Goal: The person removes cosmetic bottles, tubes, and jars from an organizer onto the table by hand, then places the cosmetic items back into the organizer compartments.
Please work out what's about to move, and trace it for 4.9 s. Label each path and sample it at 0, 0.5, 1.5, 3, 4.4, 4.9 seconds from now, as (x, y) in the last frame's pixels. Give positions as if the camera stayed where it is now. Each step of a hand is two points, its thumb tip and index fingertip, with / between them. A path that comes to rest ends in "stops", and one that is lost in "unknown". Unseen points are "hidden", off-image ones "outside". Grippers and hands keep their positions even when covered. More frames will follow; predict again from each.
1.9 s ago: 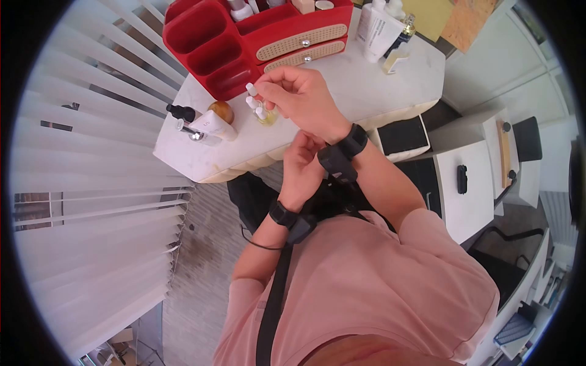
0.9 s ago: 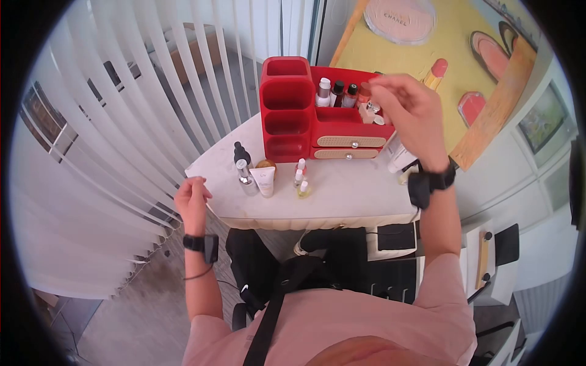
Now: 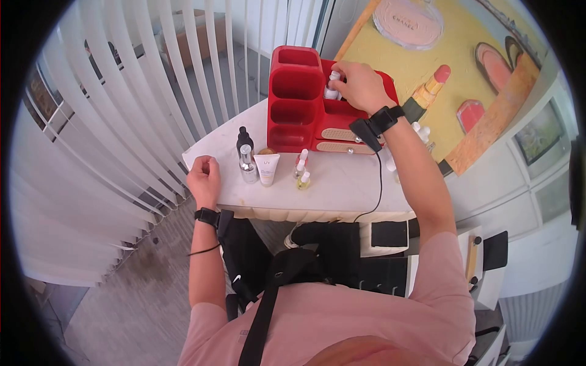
white pump bottle: (333, 86) (334, 82) (321, 157) stops
right hand: (335, 82)/(336, 73) (334, 75)/(338, 62) (326, 155)/(325, 142) (304, 191)/(310, 182) (376, 82)/(371, 70) (355, 87)/(348, 67)

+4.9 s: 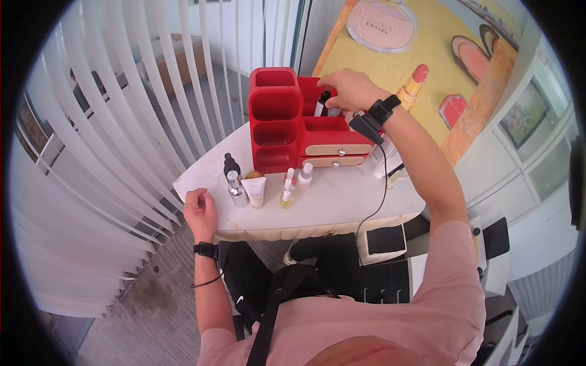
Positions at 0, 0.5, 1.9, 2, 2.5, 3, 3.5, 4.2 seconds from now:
yellow bottle with gray label and black cap: (334, 110) (336, 106) (351, 109) (333, 148) (294, 227) (296, 200) (305, 175) (317, 195)
right hand: (332, 101)/(324, 83) (341, 106)/(334, 92) (375, 100)/(371, 85) (357, 137)/(349, 120) (309, 226)/(304, 215) (311, 193)/(305, 181) (321, 167)/(313, 155) (328, 193)/(324, 184)

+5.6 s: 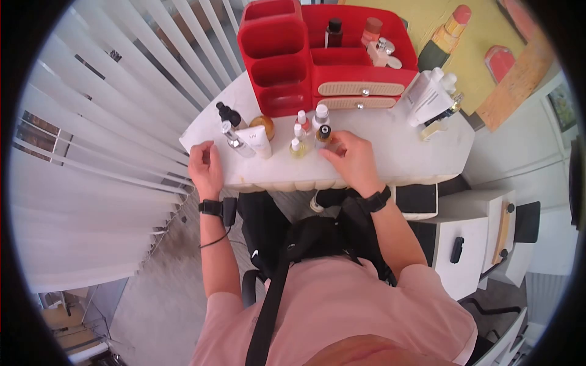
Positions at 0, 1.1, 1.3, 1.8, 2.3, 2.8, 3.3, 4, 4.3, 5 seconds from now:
dark brown bottle with black cap: (333, 34) (333, 34) (333, 34) (334, 33) (359, 30) (331, 159) (328, 156) (319, 150) stops
right hand: (323, 154)/(330, 140) (365, 77)/(368, 60) (340, 39)/(348, 19) (331, 27)/(341, 24) (362, 32)/(370, 17) (331, 161)/(336, 150) (323, 170)/(332, 146) (318, 163)/(327, 145) (319, 162)/(327, 145) (336, 159)/(344, 152)

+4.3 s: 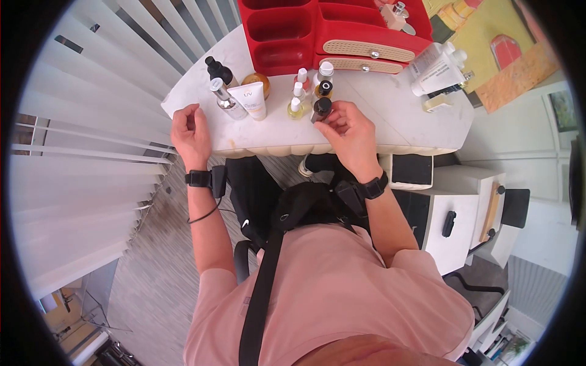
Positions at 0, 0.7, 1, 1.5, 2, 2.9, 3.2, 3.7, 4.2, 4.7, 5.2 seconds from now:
right hand: (320, 125)/(330, 107) (340, 123)/(349, 116) (361, 116)/(368, 131) (363, 122)/(369, 135) (366, 118)/(371, 133) (366, 121)/(373, 137) (364, 122)/(371, 137) (364, 124)/(371, 138) (362, 124)/(370, 137) (410, 24)/(422, 31) (393, 17)/(404, 26)

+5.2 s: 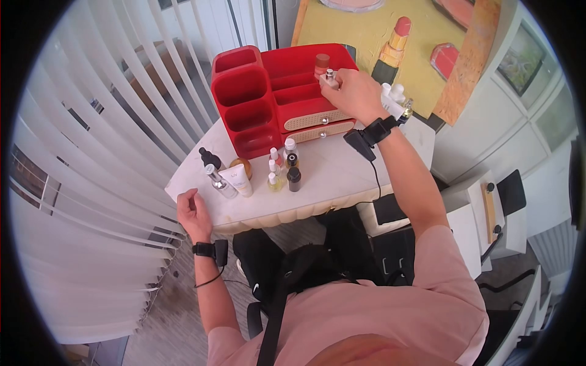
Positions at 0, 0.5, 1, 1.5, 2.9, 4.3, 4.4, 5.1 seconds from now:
square pale pink bottle with silver pump: (329, 81) (344, 127) (328, 149) (323, 150) stops
coral pink cylindrical bottle: (321, 65) (321, 65) (321, 65) (321, 65) (322, 70) (331, 167) (331, 167) (328, 161)
right hand: (326, 86)/(339, 89) (348, 130)/(364, 136) (322, 153)/(335, 157) (319, 158)/(333, 160) (320, 64)/(325, 59) (328, 178)/(334, 160) (328, 180)/(335, 166) (324, 177)/(332, 166)

